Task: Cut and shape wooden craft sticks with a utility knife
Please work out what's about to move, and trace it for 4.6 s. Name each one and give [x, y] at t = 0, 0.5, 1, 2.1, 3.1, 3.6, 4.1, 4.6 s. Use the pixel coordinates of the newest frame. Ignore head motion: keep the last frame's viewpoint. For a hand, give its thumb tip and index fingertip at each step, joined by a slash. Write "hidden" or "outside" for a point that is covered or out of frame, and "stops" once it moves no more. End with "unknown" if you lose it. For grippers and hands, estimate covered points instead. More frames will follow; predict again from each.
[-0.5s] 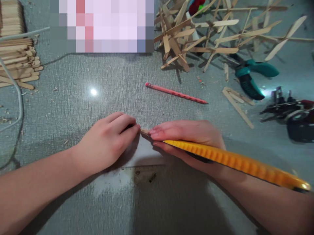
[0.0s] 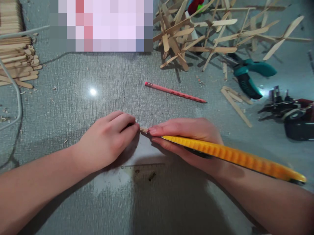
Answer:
yellow utility knife: [220, 152] [214, 160] [209, 169] [199, 186] hidden hidden [233, 168] [217, 161]
wooden craft stick: [143, 129] [144, 130] [143, 130] [146, 132] [145, 133] [145, 133] [143, 137] [142, 140]
right hand: [153, 141]/[148, 140] [156, 143]/[148, 144] [157, 147]/[146, 145] [155, 152]/[142, 157] unknown

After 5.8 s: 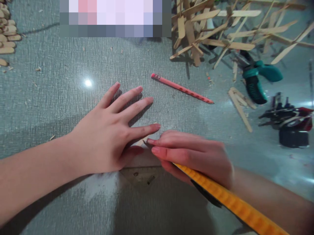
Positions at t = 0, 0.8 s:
yellow utility knife: [221, 194] [221, 180]
right hand: [159, 155]/[151, 163] [162, 151]/[159, 164]

